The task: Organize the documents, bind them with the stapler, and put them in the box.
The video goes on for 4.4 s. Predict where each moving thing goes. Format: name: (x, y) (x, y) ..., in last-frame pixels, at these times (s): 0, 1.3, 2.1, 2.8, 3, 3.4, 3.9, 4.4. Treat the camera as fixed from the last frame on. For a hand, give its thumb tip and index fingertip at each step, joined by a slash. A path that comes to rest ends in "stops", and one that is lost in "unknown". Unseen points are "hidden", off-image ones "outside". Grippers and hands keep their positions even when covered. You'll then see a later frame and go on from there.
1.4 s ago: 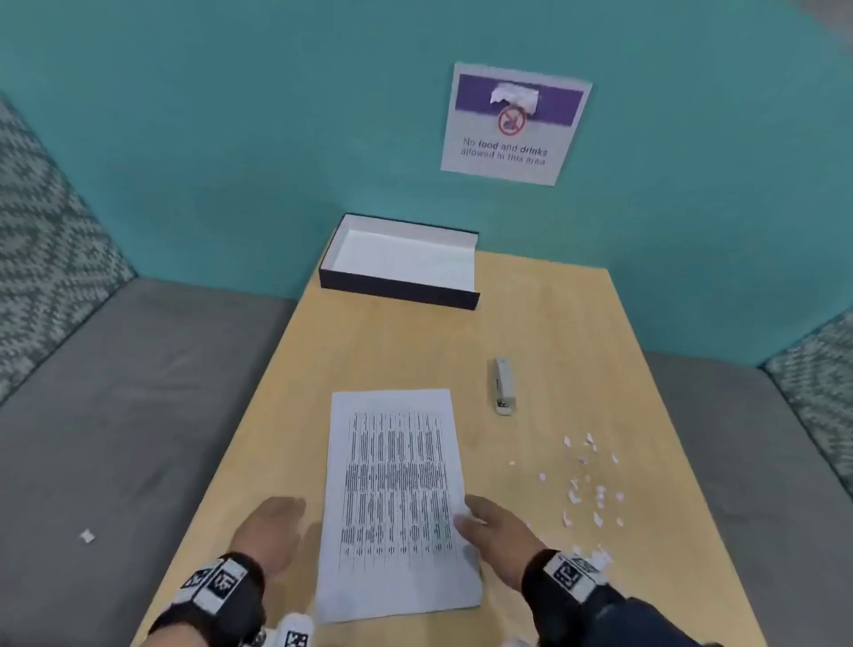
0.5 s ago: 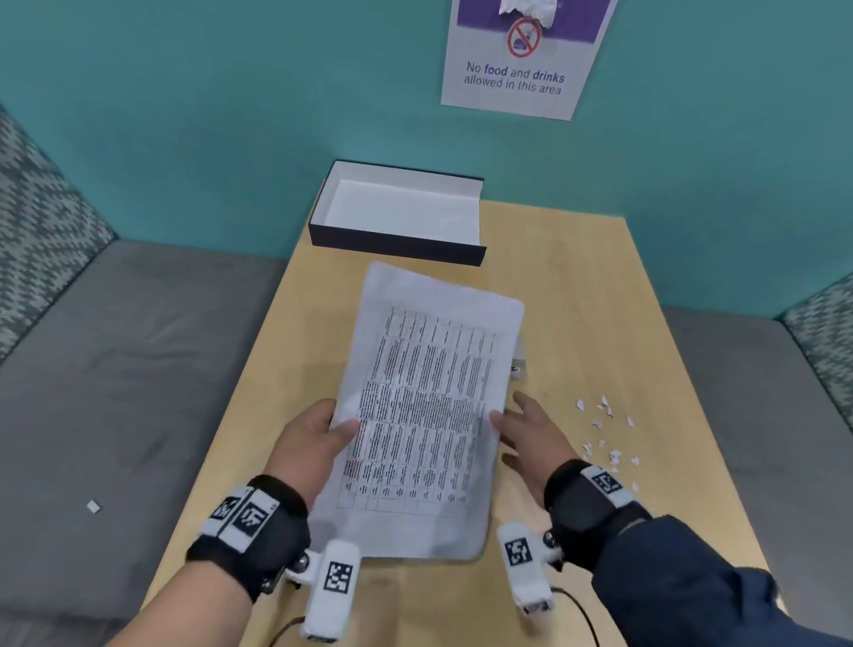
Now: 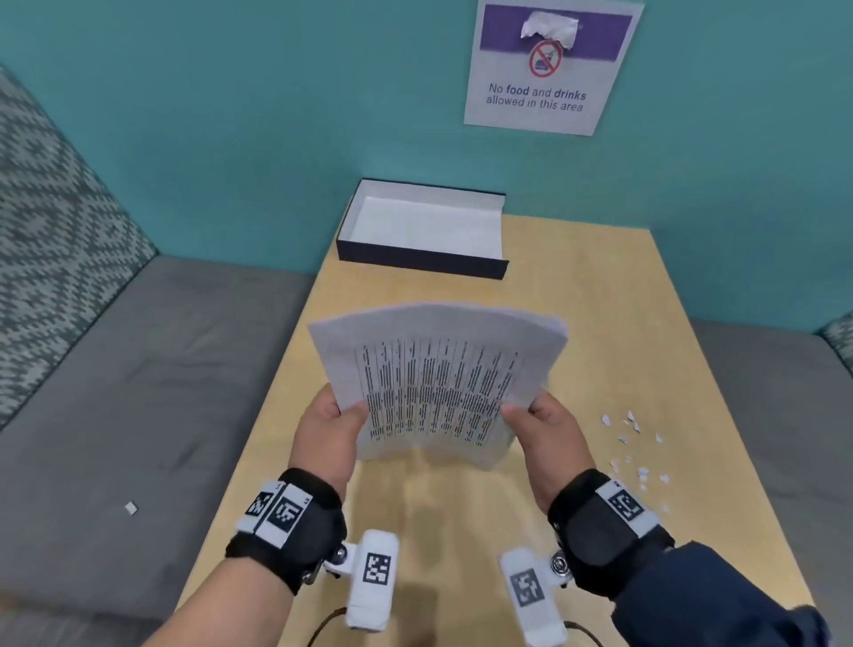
stack of printed documents: (435, 387) (374, 400) (427, 414) (445, 434) (438, 425) (450, 377) (458, 356) (388, 428)
grey stapler: hidden (533, 342) (588, 274) (472, 237) (474, 225) (482, 207) (511, 185) (522, 344)
left hand: (367, 408)/(379, 385) (305, 396)/(319, 376) (361, 392)/(375, 391) (395, 396)/(393, 411) (400, 394)/(397, 411) (412, 387)/(404, 406) (418, 385)/(403, 397) (327, 397)/(334, 408)
right hand: (506, 409)/(493, 389) (523, 346)/(533, 355) (605, 241)/(578, 249) (444, 216)/(455, 233) (469, 186)/(459, 215) (484, 173)/(476, 217) (497, 157)/(500, 208) (517, 325)/(522, 335)

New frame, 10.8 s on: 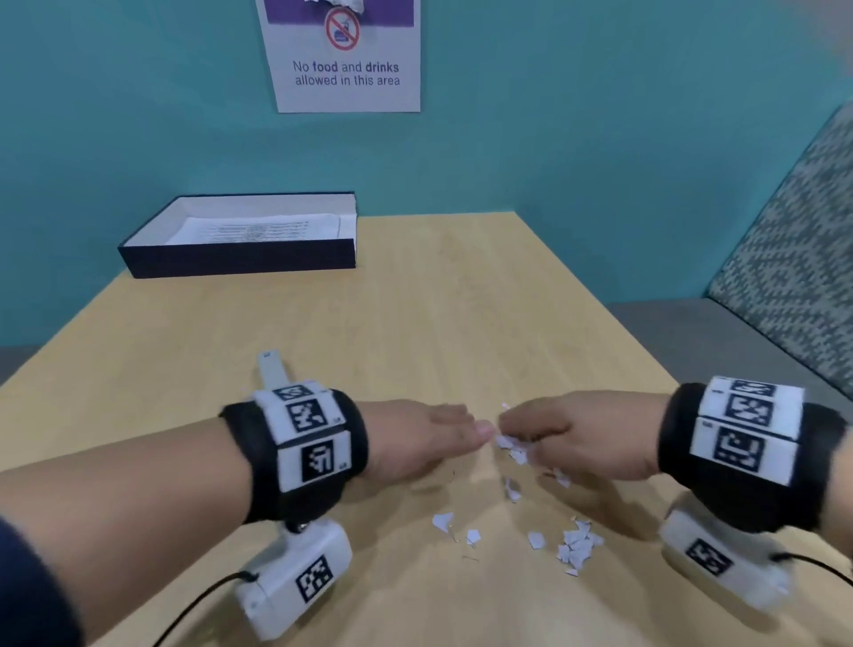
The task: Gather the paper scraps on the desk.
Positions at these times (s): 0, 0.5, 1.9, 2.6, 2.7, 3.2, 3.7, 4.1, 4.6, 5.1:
white paper scraps: (522, 483) (537, 483) (538, 514) (554, 540) (554, 540) (553, 543) (585, 585) (604, 599) (628, 616) hidden
left hand: (488, 431)/(476, 416) (446, 391)/(435, 388) (478, 503)/(469, 468) (452, 518)/(438, 470) (428, 499)/(425, 456) (533, 470)/(509, 441) (545, 523)/(519, 476) (659, 629)/(656, 566) (671, 550)/(623, 519) (639, 569)/(598, 532)
right hand: (531, 451)/(522, 452) (551, 424)/(552, 431) (574, 552)/(562, 539) outside/(652, 528) (687, 617)/(660, 523) outside outside/(782, 637) outside outside outside

